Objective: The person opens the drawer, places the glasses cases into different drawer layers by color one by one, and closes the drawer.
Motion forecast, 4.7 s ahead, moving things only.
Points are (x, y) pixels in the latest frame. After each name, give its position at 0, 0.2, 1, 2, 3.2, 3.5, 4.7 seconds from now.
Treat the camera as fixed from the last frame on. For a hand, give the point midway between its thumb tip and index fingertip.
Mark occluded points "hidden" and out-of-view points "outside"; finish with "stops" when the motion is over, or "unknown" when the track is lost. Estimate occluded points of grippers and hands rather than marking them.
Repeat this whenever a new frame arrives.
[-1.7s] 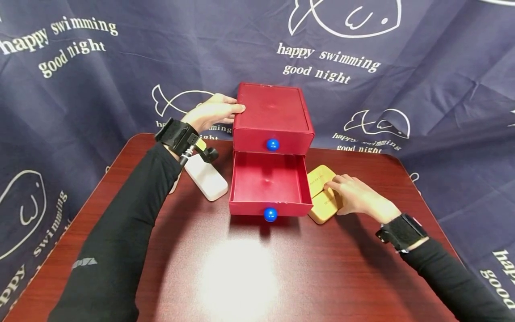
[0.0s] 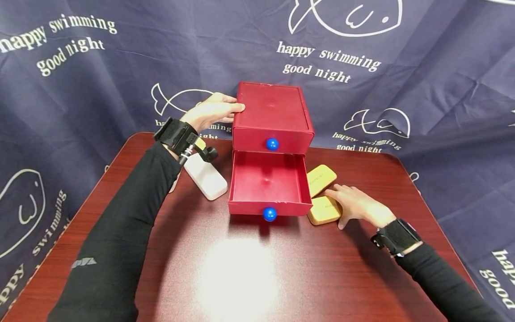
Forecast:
yellow glasses case: (332, 208) (332, 208) (332, 210) (340, 209) (345, 152) (350, 134) (266, 169)
right hand: (330, 215) (330, 215) (331, 215) (341, 215) (340, 163) (334, 148) (257, 177)

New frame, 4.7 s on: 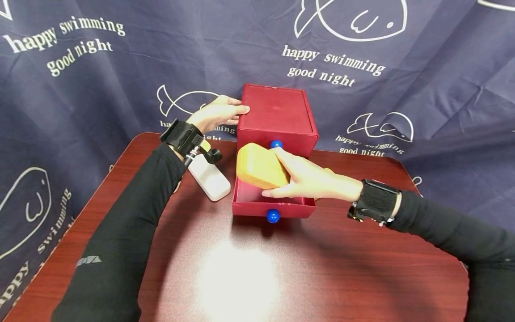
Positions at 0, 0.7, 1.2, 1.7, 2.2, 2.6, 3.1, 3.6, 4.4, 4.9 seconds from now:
right hand: (262, 179) (269, 188) (271, 187) (266, 180) (265, 181) (265, 182) (263, 179) (260, 175) (267, 174) (282, 180)

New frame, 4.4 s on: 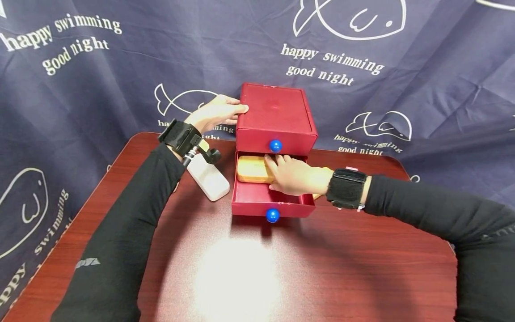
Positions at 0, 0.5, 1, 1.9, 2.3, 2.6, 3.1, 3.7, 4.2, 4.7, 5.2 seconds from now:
yellow glasses case: (319, 183) (319, 183) (319, 183) (319, 183) (319, 183) (319, 183) (314, 184) (313, 186) (315, 190) (320, 194) (323, 196)
right hand: (266, 174) (281, 180) (304, 181) (315, 180) (313, 188) (311, 191) (309, 194) (308, 197) (308, 198) (309, 201) (313, 204)

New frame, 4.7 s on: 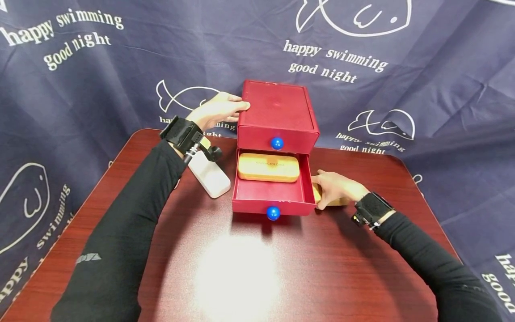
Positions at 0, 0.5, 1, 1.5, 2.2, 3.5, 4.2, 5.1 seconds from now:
yellow glasses case: (321, 192) (324, 195) (327, 197) (335, 198) (350, 188) (308, 166) (301, 176) (302, 182)
right hand: (310, 200) (314, 203) (321, 204) (329, 206) (341, 194) (290, 169) (287, 183) (294, 191)

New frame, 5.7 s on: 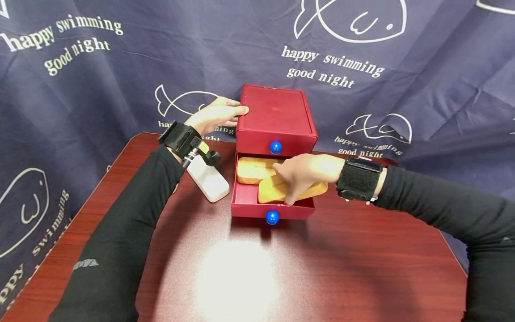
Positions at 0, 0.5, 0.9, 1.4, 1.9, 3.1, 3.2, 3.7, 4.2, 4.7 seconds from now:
yellow glasses case: (293, 186) (285, 188) (279, 190) (278, 190) (273, 190) stops
right hand: (283, 193) (269, 188) (266, 192) (267, 193) (264, 192) (260, 196) (260, 196) (262, 196) (259, 196) (256, 224)

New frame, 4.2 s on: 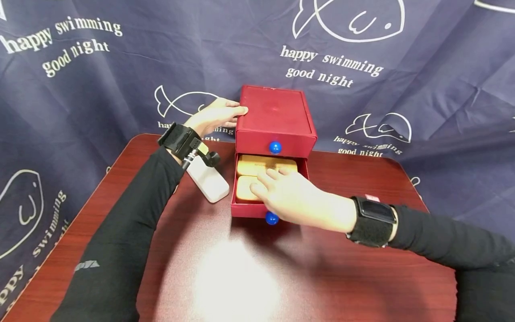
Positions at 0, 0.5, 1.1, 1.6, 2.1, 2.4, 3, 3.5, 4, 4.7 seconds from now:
red drawer with blue knob: (272, 191) (272, 191) (273, 190) (273, 190) (272, 190) (273, 188) (272, 178) (272, 175) (271, 168) (271, 166)
right hand: (258, 195) (256, 224) (263, 222) (256, 220) (255, 219) (258, 215) (260, 203) (259, 199) (261, 187) (258, 173)

